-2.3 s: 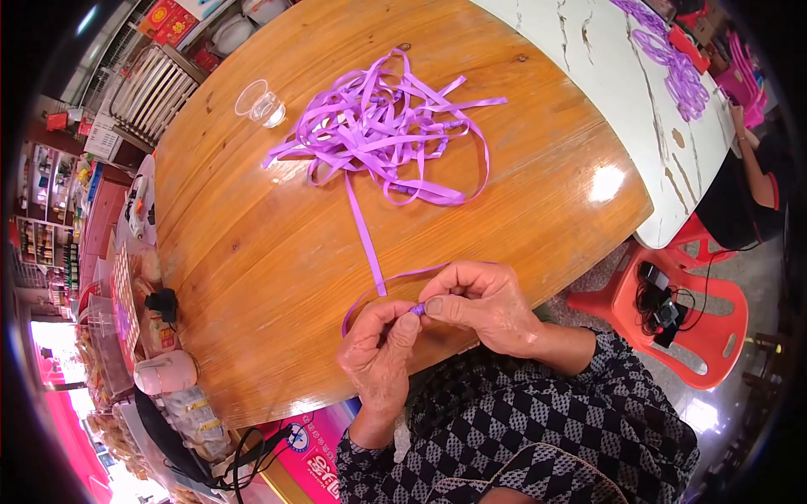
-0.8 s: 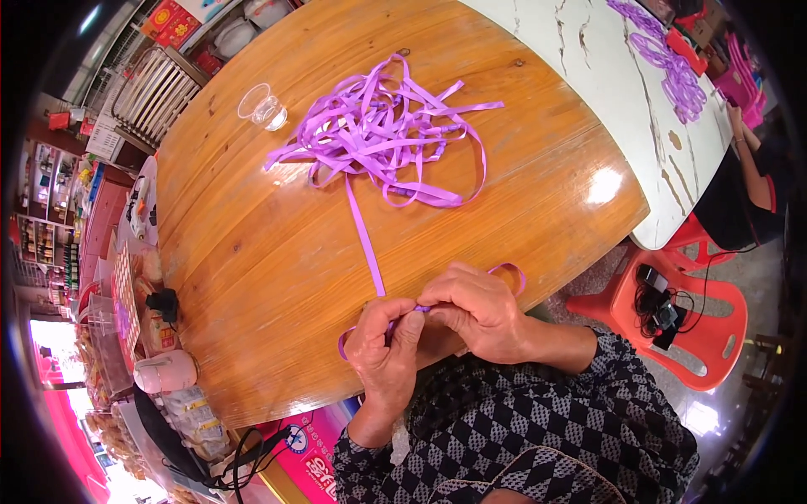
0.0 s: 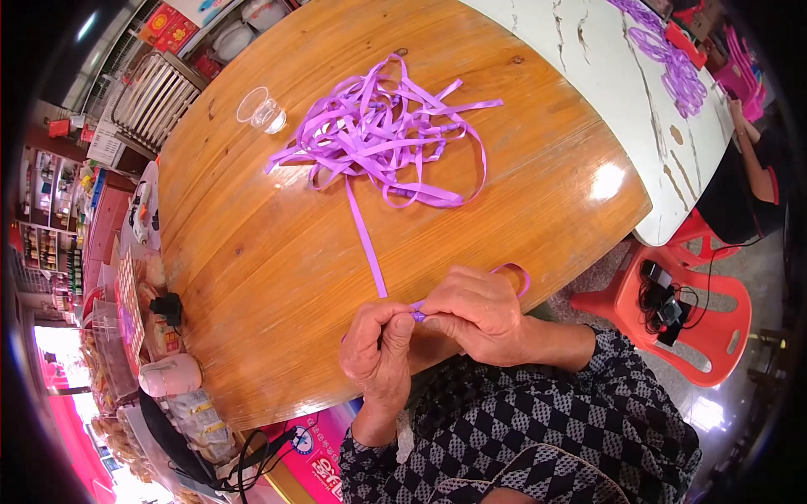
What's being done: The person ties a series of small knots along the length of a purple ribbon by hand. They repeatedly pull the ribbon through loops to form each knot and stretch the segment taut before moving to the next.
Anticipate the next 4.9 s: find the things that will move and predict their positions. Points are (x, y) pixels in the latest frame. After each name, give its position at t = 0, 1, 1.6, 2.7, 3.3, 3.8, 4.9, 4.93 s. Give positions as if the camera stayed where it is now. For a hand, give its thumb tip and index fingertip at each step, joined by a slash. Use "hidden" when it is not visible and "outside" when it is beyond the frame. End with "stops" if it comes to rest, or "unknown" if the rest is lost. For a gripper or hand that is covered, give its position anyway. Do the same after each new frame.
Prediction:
left hand: (406, 312)/(404, 311) (421, 310)/(418, 315) (403, 310)/(408, 314) (400, 303)/(404, 308) (409, 300)/(413, 306) (402, 295)/(407, 298) (394, 305)/(401, 305) (395, 305)/(402, 306)

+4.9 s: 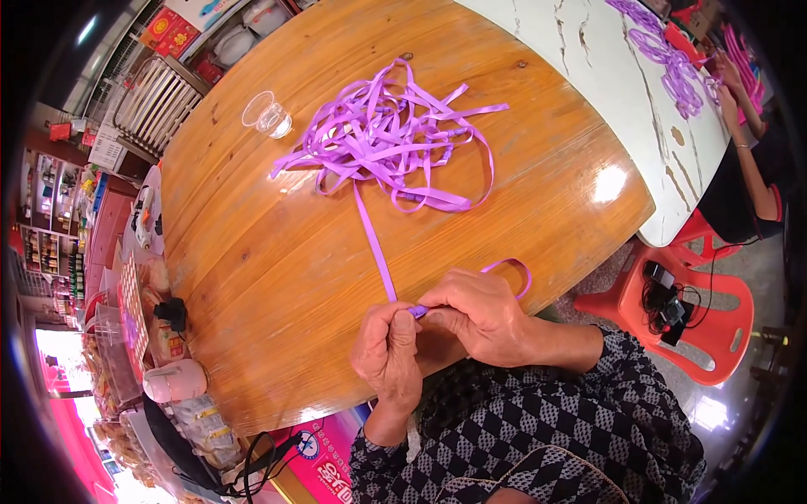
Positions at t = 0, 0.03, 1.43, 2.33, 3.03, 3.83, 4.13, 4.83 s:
purple ribbon loop: (417, 311) (418, 310) (409, 307) (412, 308) (410, 314) (409, 311) (403, 304) (430, 283)
left hand: (403, 310)/(410, 310) (404, 310)/(410, 311) (392, 305)/(403, 311) (394, 304)/(408, 314) (393, 310)/(404, 321) (397, 304)/(403, 312) (376, 294)/(399, 298) (423, 312)/(410, 300)
right hand: (430, 314)/(426, 303) (431, 313)/(426, 301) (417, 312)/(420, 303) (422, 313)/(425, 306) (417, 321)/(424, 311) (422, 327)/(419, 311) (421, 307)/(413, 296) (463, 277)/(459, 265)

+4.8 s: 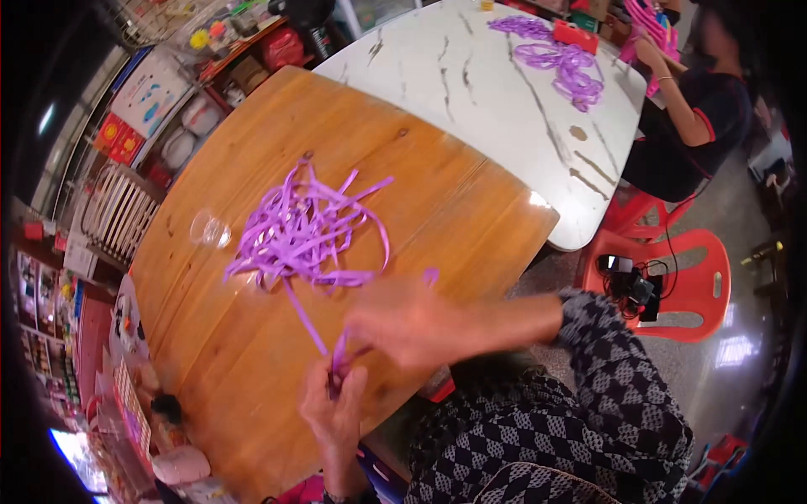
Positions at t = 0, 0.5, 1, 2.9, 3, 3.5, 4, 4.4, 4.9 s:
purple ribbon loop: (343, 346) (380, 184) (397, 136) (312, 205) stops
purple ribbon strand: hidden hidden hidden (315, 300) (321, 318) (356, 329) (366, 348) (339, 357) (350, 375)
tangled pile of purple ribbons: (299, 231) (299, 231) (284, 239) (229, 326) stops
left hand: (355, 370)/(343, 363) (279, 325)/(265, 302) (332, 239)/(313, 210) unknown
right hand: (361, 337)/(356, 328) (352, 123)/(345, 126) (377, 71)/(372, 76) (348, 276)/(346, 270) (359, 294)/(358, 288) (379, 309)/(380, 303) (376, 338)/(374, 331) (385, 337)/(388, 328) (359, 361)/(354, 355)

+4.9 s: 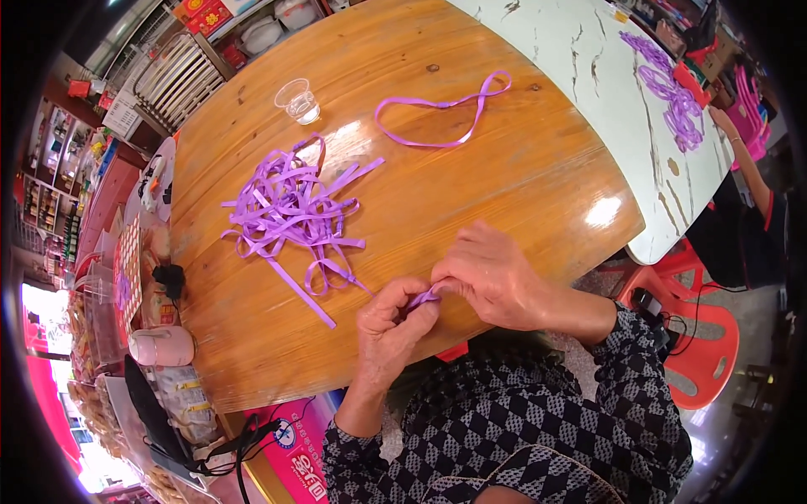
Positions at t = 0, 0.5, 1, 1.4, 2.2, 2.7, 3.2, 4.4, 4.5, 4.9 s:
purple ribbon strand: (422, 299) (408, 300) (399, 306) (403, 290) (365, 313) (404, 296) (412, 293) stops
left hand: (433, 308)/(431, 290) (414, 294)/(406, 285) (388, 297)/(396, 294) (399, 290)/(406, 285) (271, 294)/(291, 287) (413, 308)/(404, 289) (410, 296)/(408, 288) (407, 307)/(407, 303) (403, 302)/(405, 302) (410, 301)/(410, 296)
right hand: (441, 285)/(443, 276) (421, 284)/(420, 284) (418, 299)/(418, 290) (423, 294)/(424, 283) (429, 305)/(435, 300) (425, 288)/(432, 283) (428, 296)/(420, 271) (431, 313)/(421, 291) (427, 312)/(418, 289) (427, 294)/(424, 287)

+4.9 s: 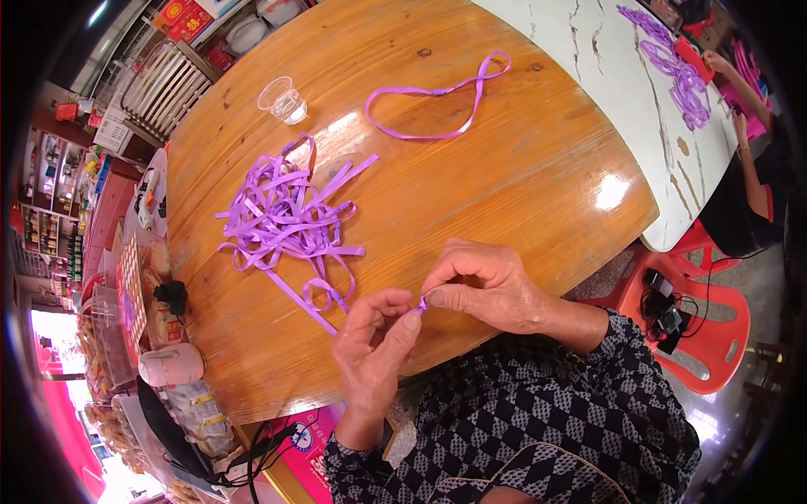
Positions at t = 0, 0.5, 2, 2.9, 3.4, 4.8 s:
purple ribbon strand: (421, 306) (405, 312) (415, 312) (407, 315) (418, 311) (420, 298)
left hand: (415, 312)/(415, 305) (408, 311)/(404, 303) (402, 302)/(402, 297) (398, 318)/(394, 304) (411, 310)/(412, 307) (412, 305)/(409, 302)
right hand: (433, 303)/(430, 296) (435, 285)/(423, 272) (419, 314)/(404, 280) (428, 305)/(426, 300) (428, 312)/(421, 299) (436, 289)/(432, 285)

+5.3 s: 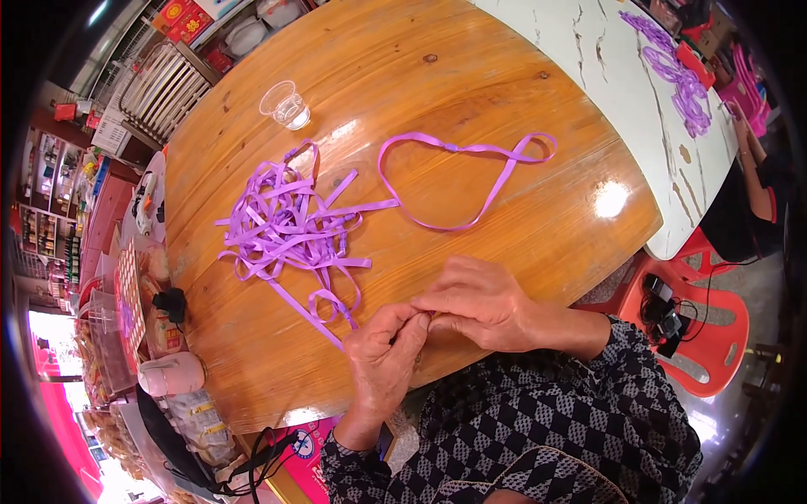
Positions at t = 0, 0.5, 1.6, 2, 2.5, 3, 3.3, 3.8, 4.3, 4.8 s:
purple ribbon strand: (426, 315) (426, 317) (434, 311) (426, 313) (354, 311) (260, 287) (297, 285) (328, 330) (337, 339) (339, 346)
left hand: (424, 316)/(422, 315) (418, 319)/(416, 321) (426, 325)/(423, 324) (421, 323)/(419, 323) (345, 315)/(350, 317) (122, 333)/(127, 334) (175, 318)/(175, 316) (395, 327)/(403, 314) (424, 337)/(414, 306) (420, 332)/(409, 322)
right hand: (438, 318)/(424, 303) (445, 318)/(442, 309) (451, 303)/(458, 302) (456, 297)/(451, 286) (409, 303)/(403, 291) (375, 242)/(369, 237) (417, 214)/(418, 215) (439, 291)/(443, 284) (471, 330)/(440, 322) (424, 320)/(421, 313)

